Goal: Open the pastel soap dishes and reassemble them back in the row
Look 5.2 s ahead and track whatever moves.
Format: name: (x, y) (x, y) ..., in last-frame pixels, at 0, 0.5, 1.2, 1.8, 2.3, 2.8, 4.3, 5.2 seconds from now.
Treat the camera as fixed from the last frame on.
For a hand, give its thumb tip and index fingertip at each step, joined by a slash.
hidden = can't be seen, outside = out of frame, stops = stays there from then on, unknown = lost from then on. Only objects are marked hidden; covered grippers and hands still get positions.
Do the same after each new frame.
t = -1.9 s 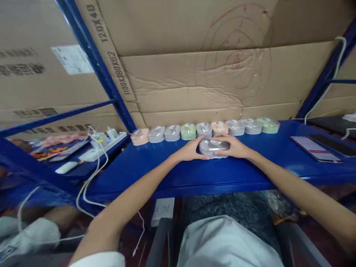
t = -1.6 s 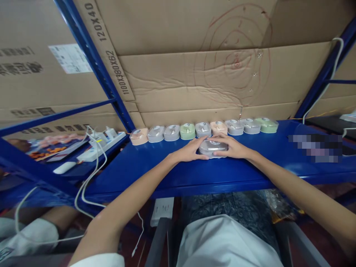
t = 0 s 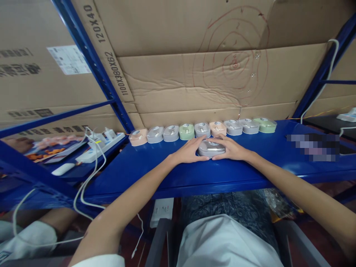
grey soap dish with clear lid: (211, 148) (245, 121) (275, 122) (280, 122) (279, 120) (285, 124) stops
green soap dish body: (266, 126) (266, 126) (266, 126) (266, 126) (266, 126) (266, 128) (211, 153) (215, 153)
clear soap dish lid: (265, 122) (265, 122) (265, 122) (265, 122) (265, 122) (266, 123) (211, 148) (216, 147)
left hand: (210, 160)/(209, 135) (209, 149)/(205, 130) (210, 149)/(210, 141) (210, 150)/(210, 141) (210, 150)/(209, 142) (210, 151)/(210, 142) (207, 163)/(209, 143) (212, 166)/(212, 138)
right hand: (212, 160)/(205, 140) (242, 131)/(243, 114) unknown

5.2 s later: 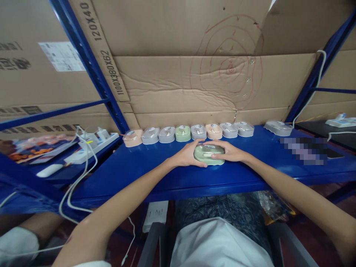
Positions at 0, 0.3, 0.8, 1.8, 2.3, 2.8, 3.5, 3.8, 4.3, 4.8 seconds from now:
green soap dish body: (210, 156) (209, 155) (207, 154) (205, 154) (205, 154) (206, 153) (207, 150) (208, 141) (213, 136) (211, 136)
clear soap dish lid: (210, 150) (220, 136) (230, 143) stops
left hand: (208, 168)/(208, 140) (208, 168)/(206, 138) (204, 167)/(205, 146) (202, 166)/(207, 145) (201, 165)/(206, 147) (202, 165)/(206, 147) (203, 166)/(202, 136) (203, 165)/(203, 136) (202, 166)/(202, 135) (200, 167)/(202, 136)
right hand: (211, 158)/(203, 145) (220, 143)/(213, 135) (231, 151)/(225, 139) (205, 164)/(198, 148) (205, 165)/(199, 148) (207, 164)/(202, 145) (207, 152)/(204, 141) (212, 139)/(207, 136) (222, 128)/(210, 130) (219, 132)/(209, 138)

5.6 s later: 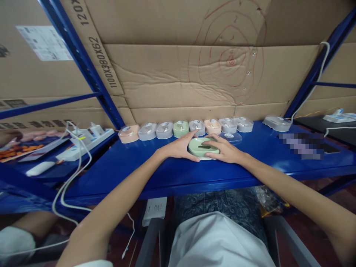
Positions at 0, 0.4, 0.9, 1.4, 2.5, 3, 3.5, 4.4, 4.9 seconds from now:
clear soap dish lid: (230, 136) (230, 136) (230, 136) (224, 133) (222, 130) (208, 140) (206, 144) (207, 145) (210, 144)
left hand: (200, 162)/(201, 130) (202, 163)/(205, 137) (202, 163)/(205, 143) (203, 161)/(204, 142) (198, 158)/(200, 134) (205, 159)/(204, 130) (206, 159)/(204, 130) (206, 160)/(207, 136) (207, 161)/(208, 139)
right hand: (206, 156)/(201, 146) (205, 158)/(200, 148) (205, 159)/(201, 149) (218, 137)/(216, 130) (218, 131)/(215, 124) (206, 152)/(200, 136) (204, 154)/(198, 139) (203, 155)/(198, 140) (206, 156)/(201, 139)

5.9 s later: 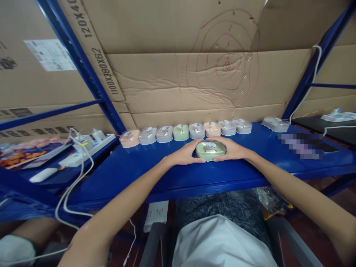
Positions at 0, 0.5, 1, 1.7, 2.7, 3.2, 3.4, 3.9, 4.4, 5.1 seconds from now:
green soap dish body: (211, 151) (221, 150) (241, 137) (261, 125) (258, 123) (257, 122) (257, 122) (258, 122) (259, 123) (261, 124)
clear soap dish lid: (211, 147) (221, 146) (242, 133) (262, 121) stops
left hand: (207, 163)/(208, 139) (206, 161)/(205, 137) (206, 158)/(206, 139) (206, 159)/(206, 141) (206, 158)/(207, 142) (207, 158)/(207, 144) (207, 157)/(207, 144) (207, 157)/(207, 144) (207, 151)/(209, 145) (203, 151)/(199, 152)
right hand: (213, 161)/(205, 140) (224, 159)/(215, 140) unknown

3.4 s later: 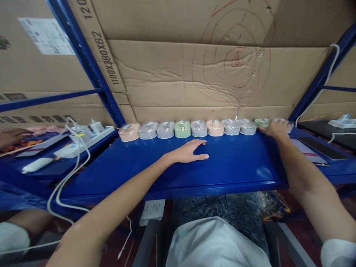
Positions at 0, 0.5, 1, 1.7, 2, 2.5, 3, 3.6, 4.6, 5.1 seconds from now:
grey soap dish body: (248, 128) (248, 128) (248, 128) (245, 128) (245, 128) (246, 128) (253, 121) (206, 148) (207, 147) (202, 145)
clear soap dish lid: (247, 122) (247, 122) (247, 122) (245, 124) (244, 124) (245, 124) (252, 116) (205, 142) (207, 140) (226, 129)
left hand: (209, 157)/(209, 143) (209, 157)/(209, 143) (210, 150)/(211, 145) (205, 150)/(200, 151) (204, 148)/(199, 150) (202, 145)/(197, 148) (201, 139)/(196, 143) (207, 158)/(206, 135) (209, 158)/(204, 132) (203, 156)/(200, 138)
right hand: (257, 125)/(273, 121) (259, 124)/(273, 120) (259, 123)/(274, 120) (242, 130)/(244, 125) (241, 131)/(242, 123) (242, 131)/(244, 123) (248, 123)/(253, 113) (212, 156)/(200, 138) (209, 153)/(204, 134) (227, 137)/(222, 125)

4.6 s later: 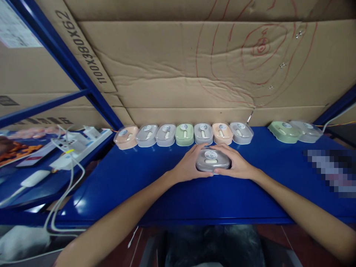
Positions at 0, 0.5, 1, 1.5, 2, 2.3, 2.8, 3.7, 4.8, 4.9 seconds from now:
grey soap dish body: (213, 162) (207, 158) (204, 159) (207, 159) (211, 162) (211, 162) (212, 160) (229, 140) (215, 155) (215, 155)
clear soap dish lid: (212, 156) (238, 144) (235, 153) (244, 152) stops
cream soap dish base: hidden hidden hidden hidden hidden hidden (214, 173) (212, 163) (210, 168) (208, 168)
left hand: (214, 177)/(210, 144) (207, 174)/(205, 148) (203, 173)/(202, 150) (208, 174)/(207, 149) (210, 179)/(213, 151) (209, 179)/(212, 150) (210, 179)/(207, 142) (210, 179)/(207, 141) (212, 175)/(206, 136) (212, 174)/(205, 136)
right hand: (214, 172)/(209, 148) (237, 153)/(232, 136) (238, 164)/(229, 144) (220, 171)/(214, 146) (215, 176)/(208, 158) (215, 175)/(207, 158) (215, 171)/(210, 155) (245, 141)/(228, 141) (220, 167)/(217, 145) (219, 169)/(217, 146)

